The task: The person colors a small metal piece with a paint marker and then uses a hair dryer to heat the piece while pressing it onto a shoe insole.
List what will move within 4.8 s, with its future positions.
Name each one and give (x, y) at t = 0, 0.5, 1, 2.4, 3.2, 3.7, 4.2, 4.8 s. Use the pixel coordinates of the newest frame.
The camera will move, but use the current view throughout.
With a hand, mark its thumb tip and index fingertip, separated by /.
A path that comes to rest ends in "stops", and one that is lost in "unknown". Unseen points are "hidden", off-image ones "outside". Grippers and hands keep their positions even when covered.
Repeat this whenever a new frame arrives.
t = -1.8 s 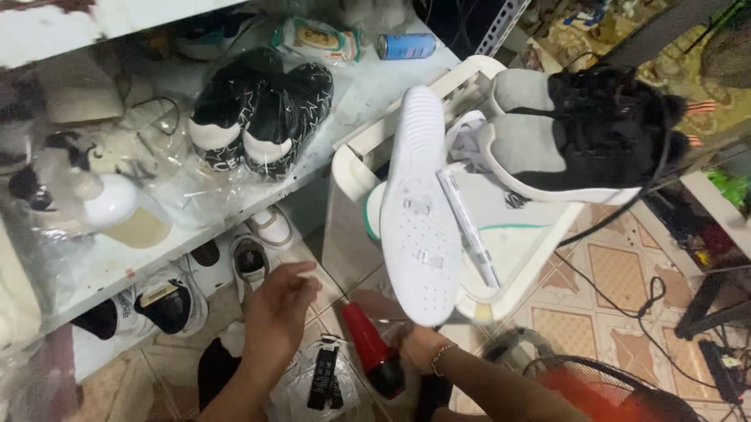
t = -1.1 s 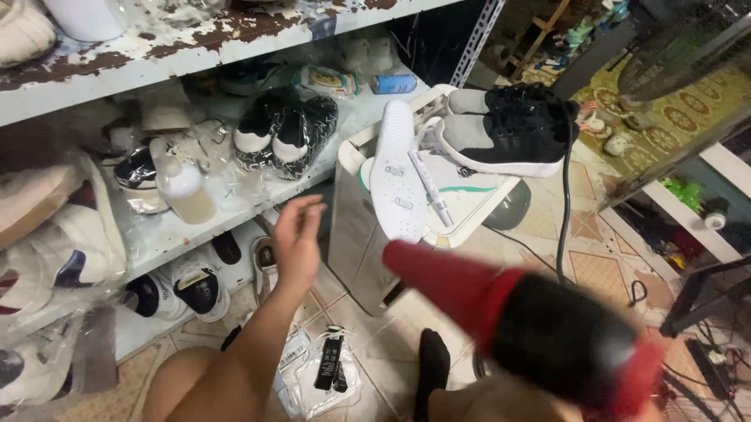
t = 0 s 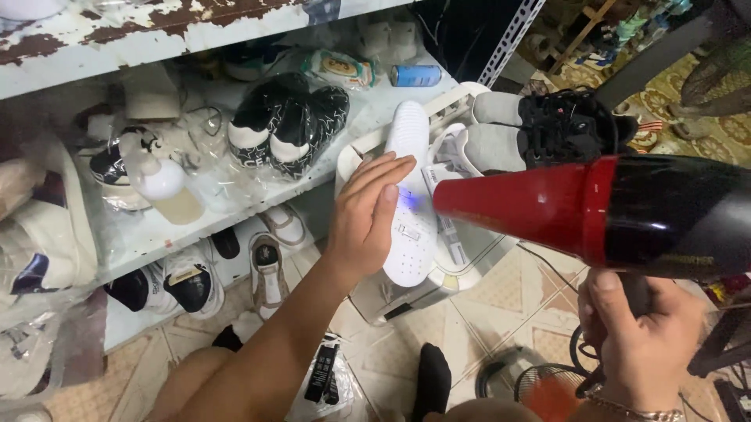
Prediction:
red and black hair dryer: (610, 215) (624, 222) (619, 228) (621, 220) hidden hidden (629, 203) (622, 222)
left hand: (392, 187)/(410, 162) (390, 182)/(411, 171) (387, 182)/(408, 170) (303, 161)/(324, 141) (375, 269)/(380, 258) (347, 181)/(348, 184) (385, 160)/(391, 151) (392, 170)/(391, 159)
right hand: (599, 268)/(592, 296) (617, 282)/(604, 302) (621, 289)/(615, 297) (673, 276)/(671, 275) unknown

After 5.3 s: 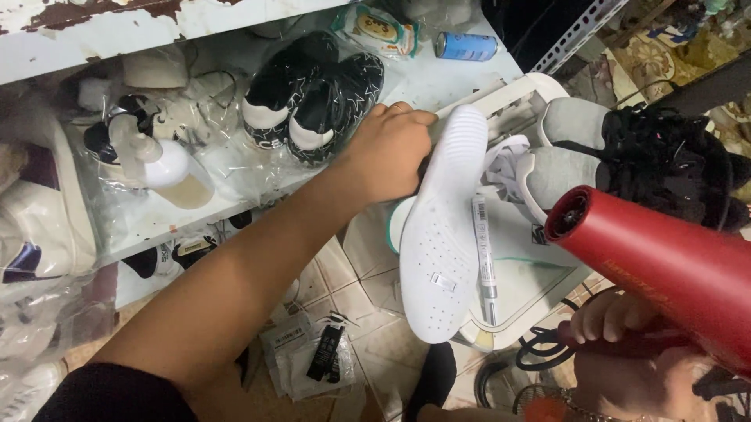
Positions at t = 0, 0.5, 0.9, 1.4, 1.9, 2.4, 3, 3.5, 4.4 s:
red and black hair dryer: (675, 270) (672, 276) (697, 285) (677, 287) (622, 293) (680, 310) (674, 326) (683, 330) (679, 336)
small metal piece: hidden (411, 196) (445, 247) (436, 240) (436, 240) (436, 240) (436, 240) (436, 240) hidden
left hand: (413, 165)/(416, 156) (405, 194)/(405, 191) (437, 247)/(439, 250) (435, 264)/(451, 235) (400, 259)/(418, 219) (436, 272)/(448, 226) (452, 266)/(466, 229) (452, 269)/(471, 231) (447, 219)/(471, 226)
right hand: (712, 363)/(624, 333) (675, 362)/(618, 329) (666, 351)/(633, 330) (638, 343)/(617, 310) (586, 327)/(607, 310) (639, 346)/(651, 341) (641, 379)/(676, 359) (653, 378)/(664, 377) (650, 368)/(661, 388)

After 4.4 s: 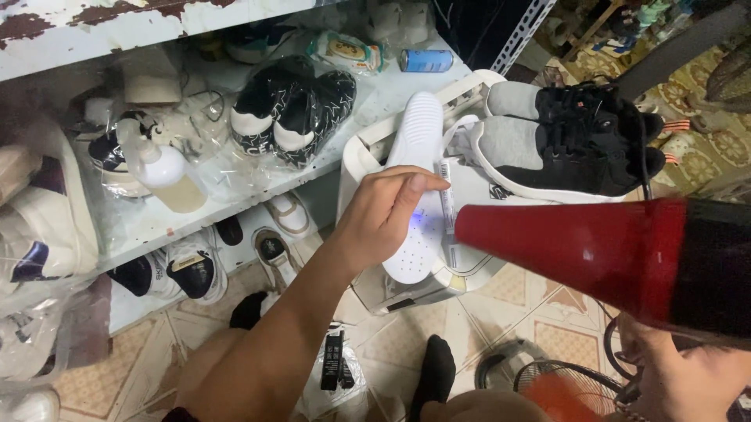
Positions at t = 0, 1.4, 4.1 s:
red and black hair dryer: (640, 260) (642, 262) (659, 294)
right hand: (620, 292)/(634, 312) (623, 315)/(651, 300) (712, 330)/(723, 319)

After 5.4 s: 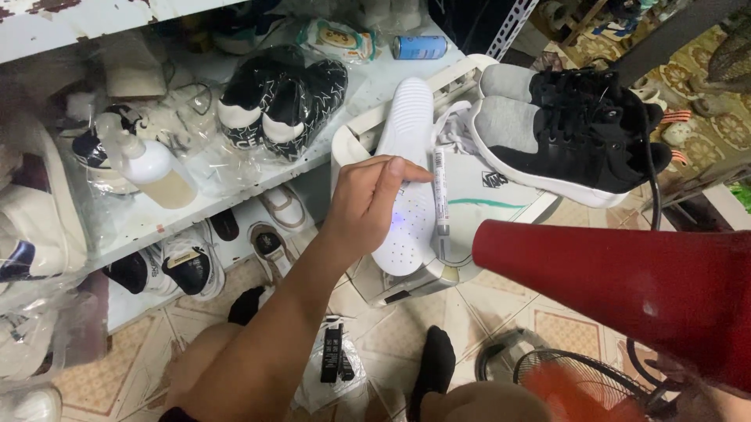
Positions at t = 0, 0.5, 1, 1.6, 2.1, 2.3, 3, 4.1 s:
red and black hair dryer: hidden hidden hidden (660, 186) (610, 189) (606, 189) (597, 195) (624, 194)
left hand: (396, 159)/(425, 175) (395, 159)/(424, 175) (395, 159)/(423, 175) (383, 161)/(413, 151) (381, 201)/(373, 152) (378, 199)/(370, 148) (388, 203)/(368, 130) (469, 234)/(493, 185)

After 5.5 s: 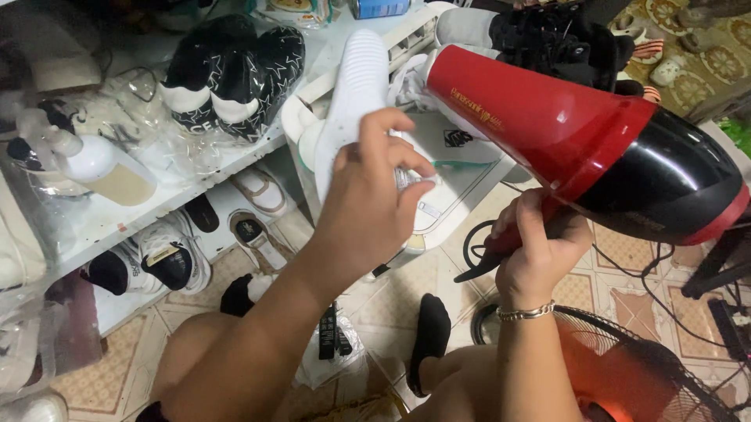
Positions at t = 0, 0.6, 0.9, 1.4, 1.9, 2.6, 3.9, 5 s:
red and black hair dryer: (598, 147) (608, 149) (660, 144) (638, 186) (645, 186) (642, 200) (575, 286) (426, 300)
white shoe insole: (354, 120) (354, 120) (354, 120) (354, 120) (354, 120) (354, 120) (359, 131) (372, 92)
small metal piece: (432, 178) (437, 192) (439, 198) (439, 198) (439, 198) (439, 198) hidden hidden
left hand: (426, 175)/(400, 119) (425, 186)/(430, 150) (422, 185)/(412, 131) (345, 279)/(355, 271) (395, 197)/(415, 162) (418, 213)/(419, 179) (335, 186)/(391, 163) (355, 123)/(363, 90)
right hand: (522, 196)/(535, 191) (541, 199)/(552, 190) (600, 211)/(624, 203) (620, 254)/(647, 238) (620, 251)/(637, 256) (625, 265)/(649, 257) (595, 271)/(589, 248) (469, 303)/(469, 288)

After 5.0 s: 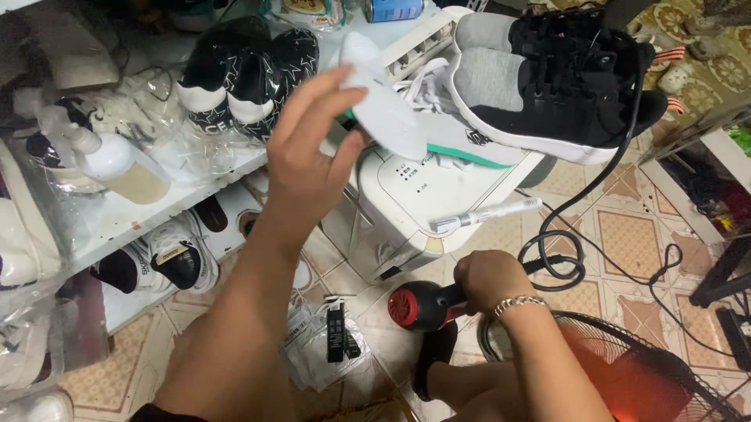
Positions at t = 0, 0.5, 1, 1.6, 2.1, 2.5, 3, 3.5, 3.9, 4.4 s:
red and black hair dryer: (428, 305) (423, 294) (420, 293) (424, 293) (433, 282) (431, 302) (441, 295) (445, 291) (461, 293) (457, 296)
left hand: (362, 130)/(371, 98) (398, 177)/(392, 171) (398, 216)/(411, 183) (375, 239)/(400, 227) (369, 322)/(373, 324) (332, 329)/(334, 330) (328, 328)/(331, 330) (331, 320)/(334, 316) (332, 308)/(336, 301) (338, 302)/(338, 300)
right hand: (471, 308)/(471, 293) (468, 297)/(470, 280) (468, 298)/(467, 279) (470, 295)/(468, 274) (463, 279)/(454, 244) (464, 289)/(471, 258) (479, 300)/(487, 287) (484, 299)/(494, 286) (499, 302)/(507, 289) (490, 301)/(498, 286)

